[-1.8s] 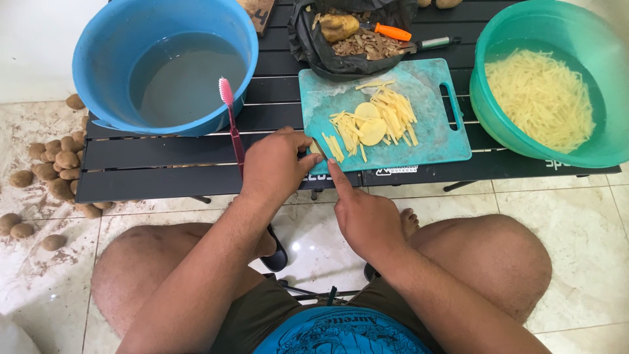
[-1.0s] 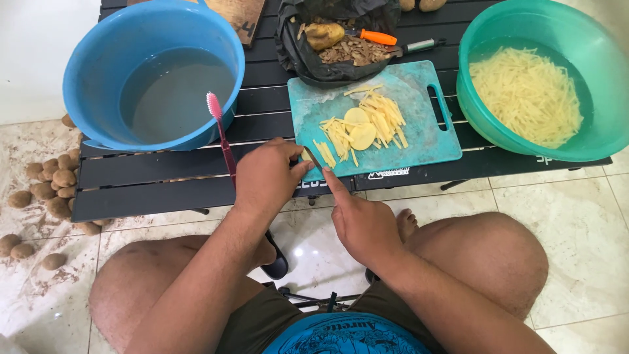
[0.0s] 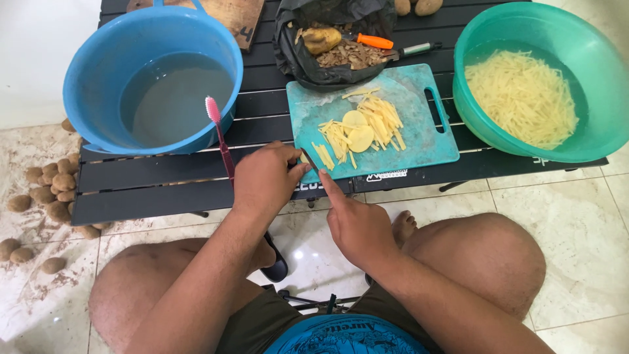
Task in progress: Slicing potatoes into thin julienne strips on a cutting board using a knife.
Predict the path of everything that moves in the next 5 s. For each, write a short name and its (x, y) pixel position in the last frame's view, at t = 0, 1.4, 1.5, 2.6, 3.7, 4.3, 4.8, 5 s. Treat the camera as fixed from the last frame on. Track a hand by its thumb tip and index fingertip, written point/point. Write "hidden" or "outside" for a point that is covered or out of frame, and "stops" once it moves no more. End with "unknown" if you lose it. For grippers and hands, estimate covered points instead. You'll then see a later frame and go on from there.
right hand: (336, 210)/(322, 172) (338, 211)/(323, 173) (338, 212)/(324, 174) (335, 200)/(323, 163) (333, 201)/(319, 166) (340, 210)/(324, 173) (334, 204)/(320, 167) (339, 197)/(326, 161)

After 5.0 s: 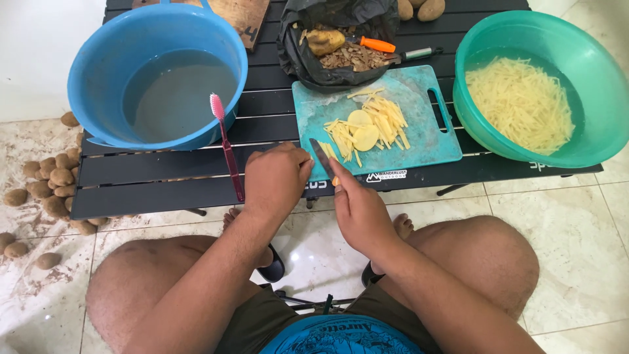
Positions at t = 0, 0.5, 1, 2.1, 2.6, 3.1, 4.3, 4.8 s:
small knife with orange handle: (325, 162) (344, 164) (352, 169) (418, 133) (418, 139) (423, 140) (337, 171) (330, 181)
round potato slice: (366, 138) (366, 138) (366, 138) (366, 138) (366, 138) (381, 157) (313, 160) (311, 157)
left hand: (309, 163)/(306, 167) (326, 157)/(324, 157) (329, 161)/(339, 151) (308, 164)/(303, 154) (339, 166)/(331, 152) (358, 165)/(356, 148) (301, 170)/(295, 148) (304, 181)/(293, 155)
right hand: (341, 195)/(328, 160) (351, 185)/(346, 155) (355, 187)/(351, 160) (418, 152)/(417, 149) (419, 159)/(412, 157) (422, 161)/(413, 158) (354, 207)/(337, 169) (358, 219)/(341, 190)

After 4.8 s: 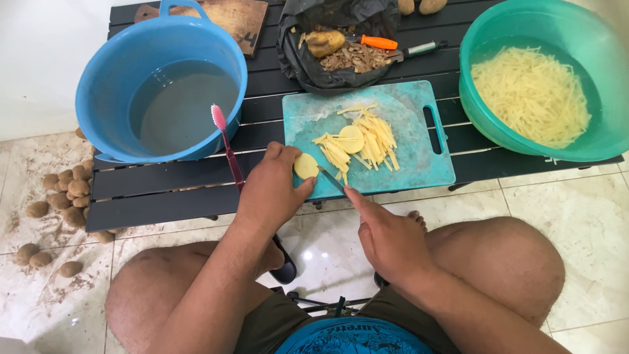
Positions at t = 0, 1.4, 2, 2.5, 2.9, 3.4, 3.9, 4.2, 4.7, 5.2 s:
small knife with orange handle: (335, 183) (333, 179) (331, 179) (322, 168) (323, 173) (321, 169) (322, 172) (318, 167) (321, 172) (315, 166)
round potato slice: (306, 166) (310, 166) (324, 159) (337, 162) (332, 161) (341, 164) (336, 164) (336, 166) (331, 165) (328, 170)
right hand: (365, 221)/(347, 191) (359, 219)/(337, 182) (354, 224)/(337, 187) (338, 215)/(329, 175) (344, 219)/(330, 181) (338, 212)/(326, 173) (342, 216)/(328, 179) (336, 211)/(325, 173) (341, 217)/(327, 178) (334, 211)/(323, 173)

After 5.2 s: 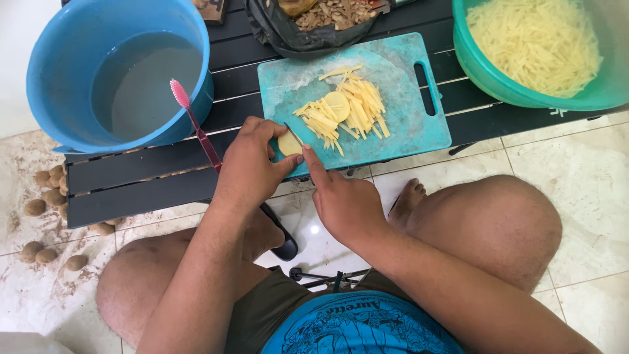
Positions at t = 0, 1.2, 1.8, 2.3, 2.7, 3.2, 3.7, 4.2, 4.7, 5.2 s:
small knife with orange handle: (299, 140) (299, 140) (303, 145) (295, 138) (301, 144) (312, 137) (302, 149) (298, 146) (297, 141) (303, 147)
right hand: (324, 187)/(308, 147) (320, 185)/(305, 145) (329, 193)/(309, 152) (319, 182)/(303, 146) (331, 192)/(310, 154) (339, 184)/(320, 145) (333, 194)/(310, 158) (326, 192)/(306, 154) (326, 187)/(308, 150) (333, 194)/(311, 154)

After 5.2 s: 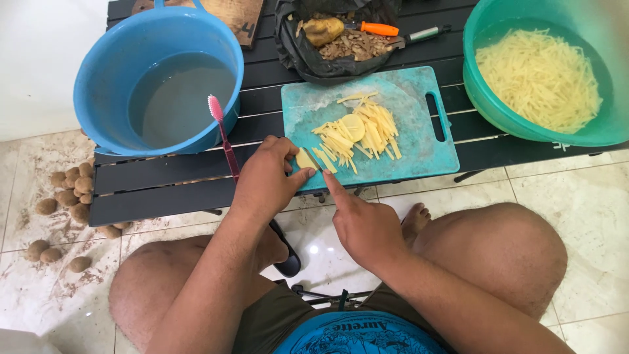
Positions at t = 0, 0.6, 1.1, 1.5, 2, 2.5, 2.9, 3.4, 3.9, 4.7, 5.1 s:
right hand: (343, 210)/(325, 172) (333, 207)/(318, 167) (342, 211)/(324, 173) (342, 211)/(324, 173) (336, 210)/(318, 173) (338, 205)/(323, 168) (340, 214)/(322, 176) (330, 204)/(315, 167) (330, 202)/(316, 165) (335, 213)/(321, 177) (330, 203)/(319, 165)

